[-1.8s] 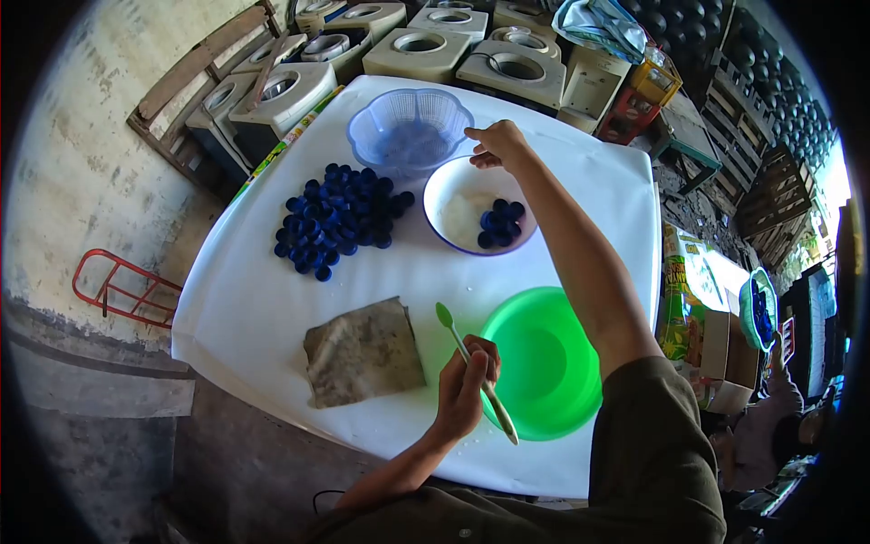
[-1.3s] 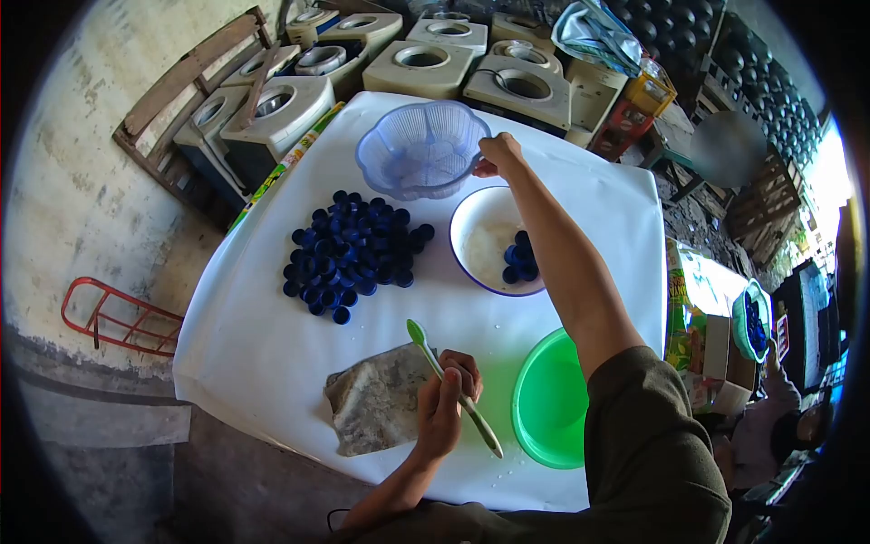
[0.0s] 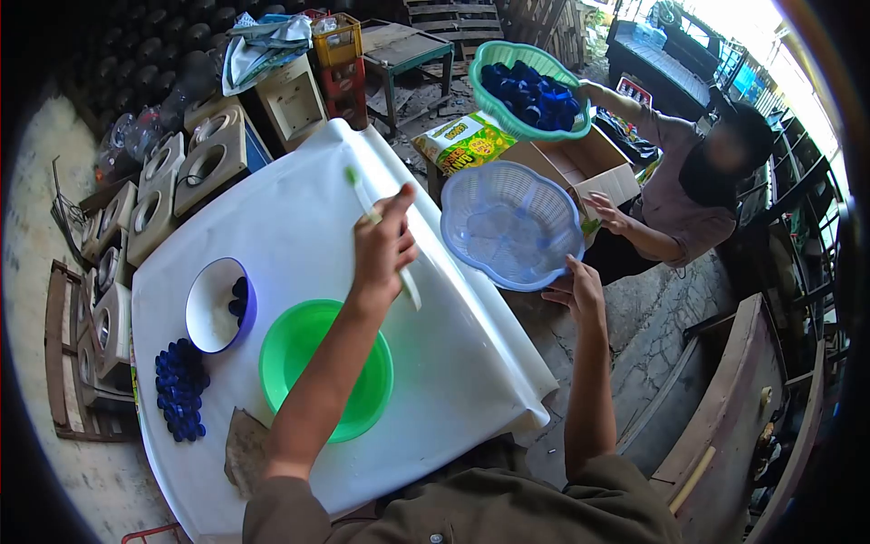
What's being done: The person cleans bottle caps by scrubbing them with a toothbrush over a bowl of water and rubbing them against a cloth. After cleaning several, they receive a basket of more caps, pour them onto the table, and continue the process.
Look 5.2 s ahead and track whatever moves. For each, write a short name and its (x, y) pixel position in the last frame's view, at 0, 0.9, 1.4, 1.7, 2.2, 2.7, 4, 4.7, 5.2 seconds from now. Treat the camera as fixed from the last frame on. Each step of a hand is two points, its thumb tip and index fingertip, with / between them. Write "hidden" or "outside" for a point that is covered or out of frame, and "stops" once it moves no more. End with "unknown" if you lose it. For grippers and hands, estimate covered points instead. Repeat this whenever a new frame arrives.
green and white toothbrush: (383, 235) (476, 214) (499, 225) (519, 213) (562, 237) (493, 237) (300, 406) (191, 438) (201, 454)
light blue plastic basket: (511, 226) (572, 233) (578, 217) (578, 216) (570, 220) (558, 209) (372, 176) (150, 286) (160, 299)
mint green plastic basket: (530, 91) (533, 155) (537, 162) (545, 156) (579, 173) (507, 126) stops
batch of blue bottle caps: (530, 95) (536, 159) (558, 202) (561, 210) (570, 232) (548, 222) (380, 175) (149, 282) (160, 298)
blue bottle cap: hidden hidden (508, 228) (507, 230) (506, 235) (505, 240) (304, 390) (185, 424) (196, 444)
left hand: (407, 183)/(398, 217) (511, 200)/(493, 179) (530, 233)/(516, 220) (540, 223)/(536, 215) (565, 245)/(567, 232) (529, 232)/(521, 225) (314, 377)/(318, 376) (187, 422)/(185, 413) (195, 439)/(197, 433)
right hand: (569, 256)/(555, 263) (601, 258)/(591, 264) (601, 255)/(589, 261) (600, 252)/(589, 258) (596, 247)/(582, 253) (594, 243)/(584, 250) (464, 185)/(451, 196) (167, 251)/(173, 259) (173, 268)/(179, 272)

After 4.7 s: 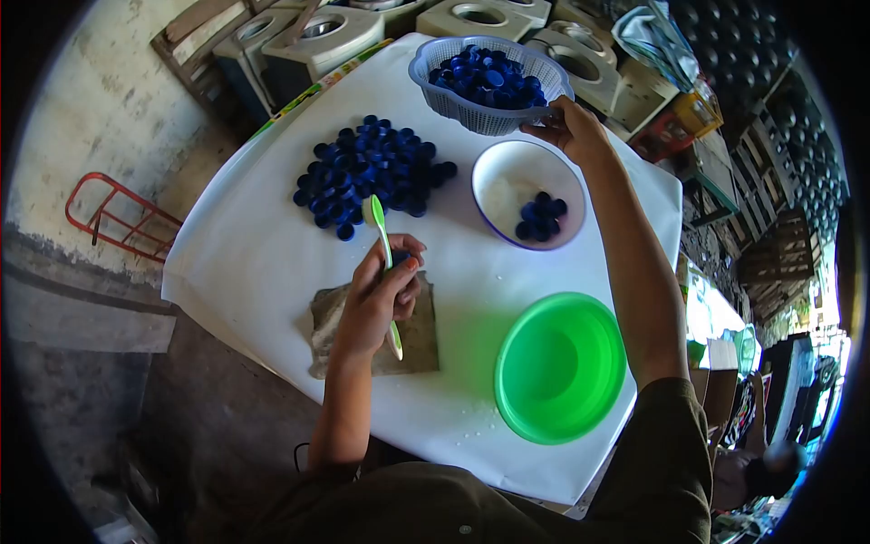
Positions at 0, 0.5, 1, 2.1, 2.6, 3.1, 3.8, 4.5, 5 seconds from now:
green and white toothbrush: (389, 276) (349, 280) (390, 271) (611, 393) (606, 390) (596, 392) (594, 389) (598, 382) (587, 383)
light blue plastic basket: (489, 86) (456, 95) stops
batch of blue bottle caps: (487, 79) (452, 92) (458, 100) stops
blue bottle cap: (402, 257) (357, 264) hidden (596, 356) (614, 378) (604, 358) (597, 358) (596, 360) (591, 346)
left hand: (414, 262)/(418, 249) (366, 262)/(373, 257) (410, 250)/(421, 255) (597, 358)/(601, 339) (613, 377)/(627, 356) (598, 356)/(617, 338) (588, 358)/(604, 343) (584, 357)/(604, 337) (587, 339)/(601, 323)
right hand: (551, 99)/(542, 109) (509, 100)/(506, 109) (518, 119)/(521, 131) (598, 426)/(600, 418) (595, 422)/(593, 413) (583, 426)/(584, 415) (581, 420)/(585, 409) (580, 416)/(578, 410) (572, 418)/(573, 410)

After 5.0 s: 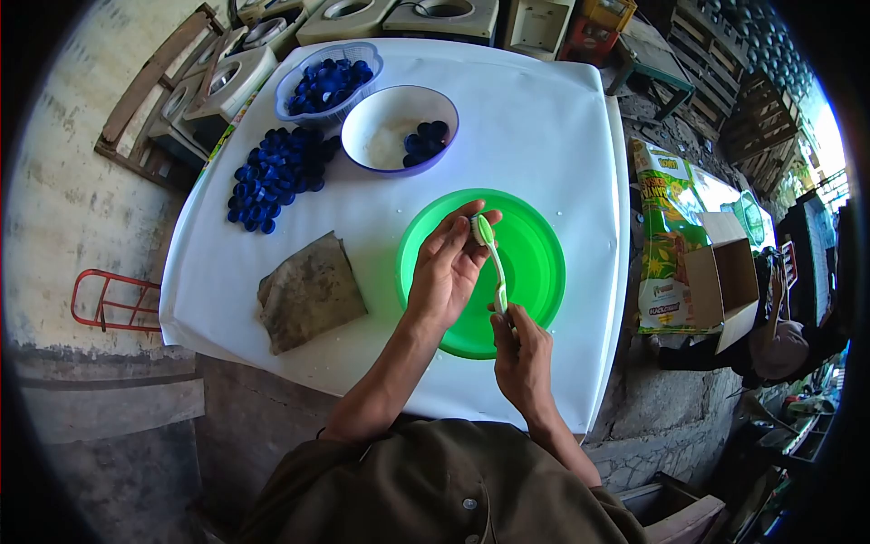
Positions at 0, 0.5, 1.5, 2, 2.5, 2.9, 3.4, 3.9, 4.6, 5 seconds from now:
green and white toothbrush: (499, 275) (511, 267) (506, 271) (533, 290) (511, 291) (537, 279) (513, 281) (524, 280) (537, 278) (549, 271)
blue bottle cap: (472, 228) (480, 230) (464, 225) (476, 264) (476, 271) (479, 235) (483, 239) (478, 242) (471, 231) (477, 243)
left hand: (454, 219)/(479, 203) (456, 225)/(492, 206) (438, 215)/(483, 205) (480, 279)/(480, 257) (466, 282)/(470, 260) (482, 249)/(484, 220) (486, 254)/(481, 218) (488, 256)/(473, 218) (478, 247)/(472, 217) (479, 254)/(477, 234)
right hand: (496, 319)/(496, 310) (501, 311)/(502, 308) (500, 313)/(494, 314) (547, 318)/(548, 305) (522, 312)/(528, 309) (549, 309)/(553, 298) (526, 313)/(525, 289) (538, 308)/(534, 284) (548, 303)/(547, 283) (559, 302)/(560, 282)

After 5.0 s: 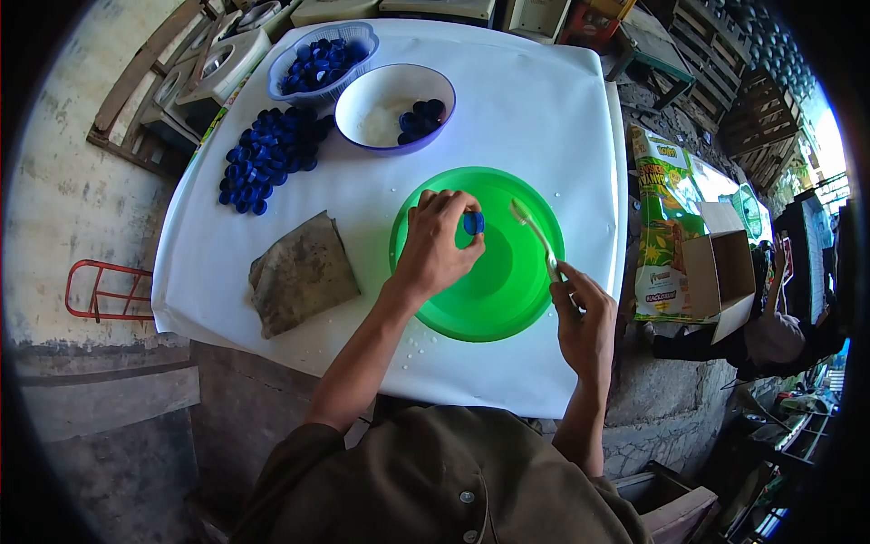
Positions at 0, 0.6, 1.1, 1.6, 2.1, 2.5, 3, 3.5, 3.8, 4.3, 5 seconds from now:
green and white toothbrush: (548, 252) (563, 251) (550, 254) (548, 253) (546, 252) (544, 254) (545, 256) (553, 258) (533, 252) (535, 256) (528, 249)
blue bottle cap: (473, 222) (482, 208) (480, 219) (482, 229) (471, 236) (474, 235) (479, 253) (316, 257) (314, 276) (304, 292) (297, 292)
left hand: (476, 233)/(473, 212) (488, 220)/(485, 189) (480, 229)/(482, 203) (486, 238)/(484, 211) (470, 246)/(473, 222) (478, 246)/(477, 222) (484, 263)/(485, 242) (326, 265)/(307, 239) (322, 285)/(307, 273) (312, 298)/(299, 281) (304, 299)/(295, 278)
right hand: (558, 283)/(559, 263) (566, 283)/(572, 268) (556, 285)/(560, 268) (553, 286)/(558, 268) (549, 284)/(555, 266) (550, 285)/(555, 268) (549, 287)/(556, 271) (560, 289)/(562, 272) (543, 287)/(545, 267) stops

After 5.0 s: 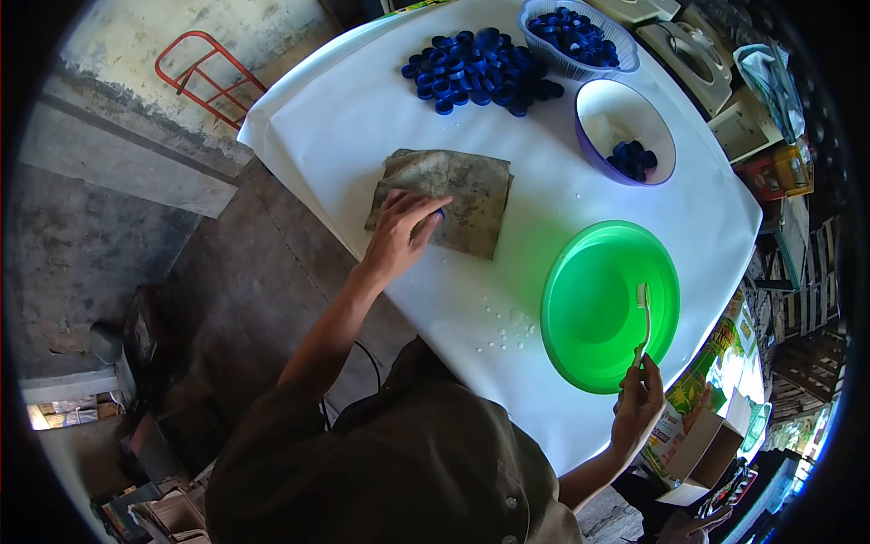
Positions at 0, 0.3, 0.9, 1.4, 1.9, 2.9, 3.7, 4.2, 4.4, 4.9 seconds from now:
blue bottle cap: (438, 214) (433, 203) (425, 182) (423, 187) (420, 195) (448, 212) (448, 216) (451, 218) (451, 216) (616, 146)
left hand: (437, 224)/(447, 200) (437, 208)/(444, 184) (436, 186)/(432, 171) (429, 197)/(424, 183) (426, 208)/(421, 191) (448, 223)/(452, 197) (450, 228)/(450, 206) (452, 230)/(453, 192) (452, 228)/(455, 199) (624, 158)/(627, 139)

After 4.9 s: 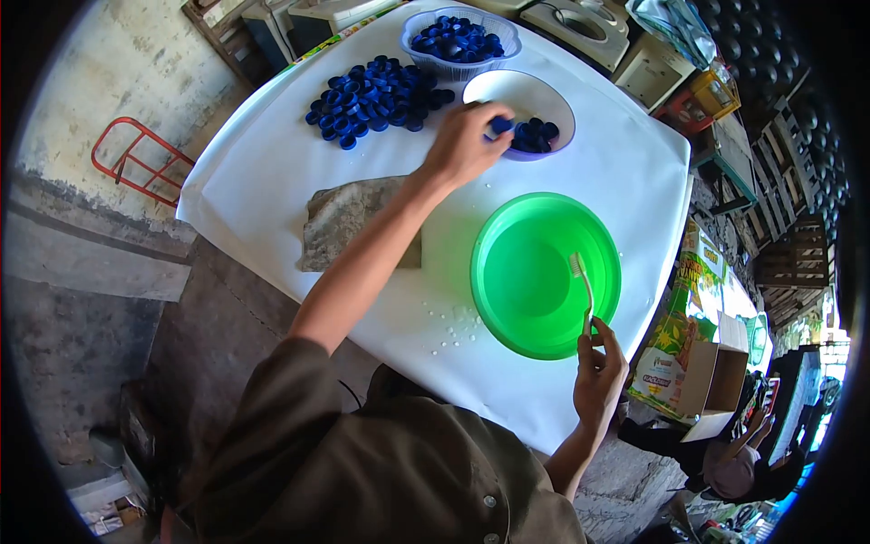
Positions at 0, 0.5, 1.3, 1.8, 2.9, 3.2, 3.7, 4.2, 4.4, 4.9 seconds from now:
green and white toothbrush: (590, 306) (629, 337) (615, 322) (576, 366) (621, 428) (622, 440) (592, 470) (579, 477) (582, 473) (618, 435)
stained grey-brown cloth: (360, 223) (360, 223) (363, 224) (347, 217) (449, 187) (479, 229) (476, 298) (432, 311) (403, 305) (310, 275)
green plastic bowl: (546, 275) (545, 276) (543, 274) (542, 275) (606, 349) (617, 360) (617, 388) (606, 394) (604, 386) (596, 346)
left hand: (511, 136)/(509, 117) (501, 157)/(506, 134) (379, 273)/(383, 245) (364, 229)/(366, 230) (495, 204)/(497, 188) (514, 269)/(529, 249) (471, 355)/(498, 353) (395, 352)/(410, 367) (367, 340)/(385, 348) (297, 287)/(299, 289)
right hand: (586, 335)/(595, 321) (587, 339)/(587, 355) (595, 348)/(593, 355) (585, 334)/(582, 342) (601, 408)/(609, 399) (608, 422)/(618, 413) (604, 450)/(613, 443) (593, 457)/(605, 448) (594, 452)/(607, 442) (597, 420)/(610, 408)

